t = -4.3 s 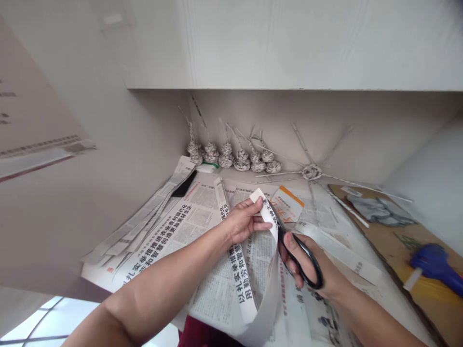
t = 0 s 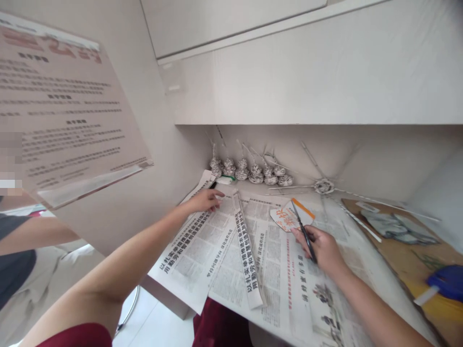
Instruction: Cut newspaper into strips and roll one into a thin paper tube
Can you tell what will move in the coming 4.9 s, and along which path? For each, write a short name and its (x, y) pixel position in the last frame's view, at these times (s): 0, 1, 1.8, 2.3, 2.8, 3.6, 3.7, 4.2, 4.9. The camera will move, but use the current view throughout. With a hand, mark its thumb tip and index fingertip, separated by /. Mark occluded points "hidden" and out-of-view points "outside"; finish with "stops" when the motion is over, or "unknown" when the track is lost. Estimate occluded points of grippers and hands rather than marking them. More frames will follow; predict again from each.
black-handled scissors: (305, 233) (303, 233) (301, 232) (304, 230) (303, 233) (301, 234) (302, 233) (298, 242) (292, 247)
folded newspaper strip with black headlines: (246, 247) (241, 249) (269, 222) (284, 226) (270, 219) (266, 209) (270, 210) (259, 196) (256, 194)
left hand: (224, 200)/(224, 196) (247, 231)/(250, 224) (268, 222)/(257, 207) (274, 213)/(269, 202) (267, 205)/(263, 194) (274, 207)/(274, 211) (285, 218)/(282, 218) (269, 198)/(270, 201) (264, 197)/(269, 199)
right hand: (292, 232)/(300, 240) (290, 233)/(301, 242) (288, 235)/(292, 242) (291, 231)/(296, 242) (296, 231)/(292, 245) (287, 234)/(290, 242) (288, 233)/(292, 241) (293, 235)/(288, 250) (283, 239)/(283, 257)

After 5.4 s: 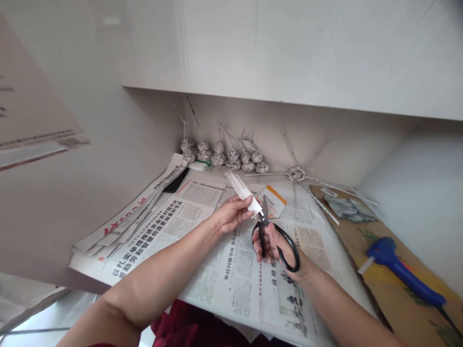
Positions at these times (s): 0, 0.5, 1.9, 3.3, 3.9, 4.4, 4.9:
folded newspaper strip with black headlines: (245, 193) (243, 196) (242, 197) (243, 200) (247, 206) (252, 209) (248, 207)
left hand: (252, 199)/(254, 198) (244, 191)/(252, 192) (238, 183)/(249, 184) (234, 179)/(244, 181) (237, 184)/(243, 184) (250, 197)/(249, 194) (244, 191)/(247, 182)
right hand: (269, 222)/(254, 240) (269, 223)/(253, 241) (262, 225)/(265, 249) (261, 225)/(266, 248) (264, 225)/(258, 245) (268, 224)/(264, 246) (262, 225)/(264, 243)

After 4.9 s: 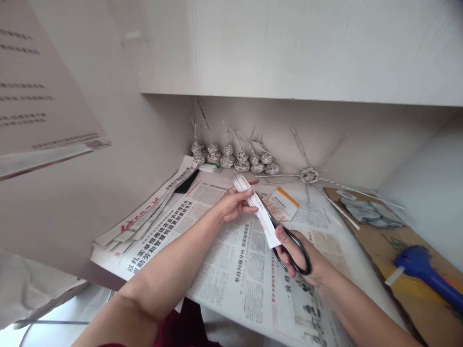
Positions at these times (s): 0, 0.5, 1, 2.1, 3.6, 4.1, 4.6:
folded newspaper strip with black headlines: (259, 208) (255, 205) (262, 212) (262, 217) (263, 227) (271, 240) (269, 244)
left hand: (254, 191)/(257, 182) (253, 192)/(252, 188) (258, 199)/(256, 190) (258, 197)/(255, 192) (251, 187)/(252, 186) (263, 200)/(259, 199) (262, 200)/(257, 197)
right hand: (275, 226)/(276, 246) (276, 228)/(274, 253) (280, 228)/(276, 252) (279, 229)/(276, 258) (270, 229)/(276, 253) unknown

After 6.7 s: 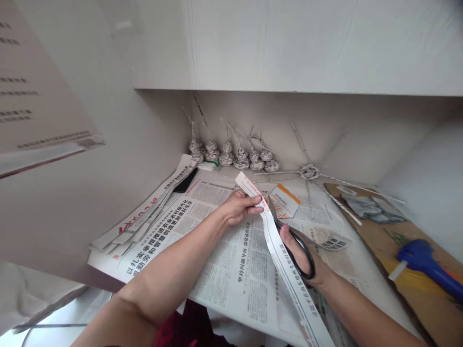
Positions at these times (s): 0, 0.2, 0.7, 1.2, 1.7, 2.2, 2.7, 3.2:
folded newspaper strip with black headlines: (276, 251) (272, 250) (274, 255) (277, 257) (273, 257) (277, 259) (276, 264) (274, 273)
left hand: (265, 199)/(261, 197) (263, 198)/(259, 196) (259, 195)/(260, 194) (266, 201)/(266, 198) (259, 191)/(259, 192) (269, 204)/(270, 203) (266, 202)/(266, 198) (272, 207)/(273, 208)
right hand: (281, 225)/(273, 245) (277, 228)/(280, 249) (277, 228)/(274, 246) (282, 224)/(268, 241) (274, 228)/(282, 249) (281, 224)/(272, 242) (276, 224)/(278, 243) (283, 224)/(275, 246)

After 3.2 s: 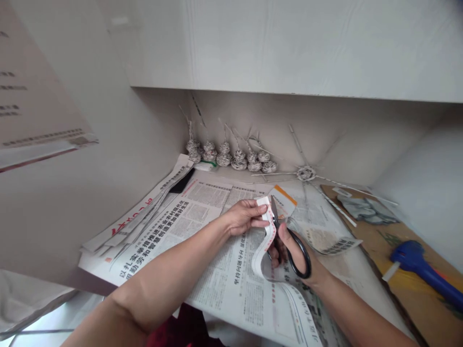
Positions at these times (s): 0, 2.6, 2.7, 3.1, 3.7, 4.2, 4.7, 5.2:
black-handled scissors: (285, 239) (290, 224) (288, 224) (290, 223) stops
folded newspaper strip with black headlines: (271, 276) (150, 196) (175, 178) stops
left hand: (270, 209)/(270, 209) (177, 148)/(174, 140) (182, 149)/(175, 134) (247, 192)/(247, 189) (270, 222)/(273, 206) (269, 205)/(271, 205) (269, 205)/(261, 213) (268, 201)/(264, 208)
right hand: (280, 226)/(272, 248) (276, 222)/(283, 231) (275, 222)/(284, 231) (277, 220)/(284, 229) (278, 218)/(285, 228) (278, 220)/(287, 228) (278, 221)/(291, 231) (277, 222)/(290, 231)

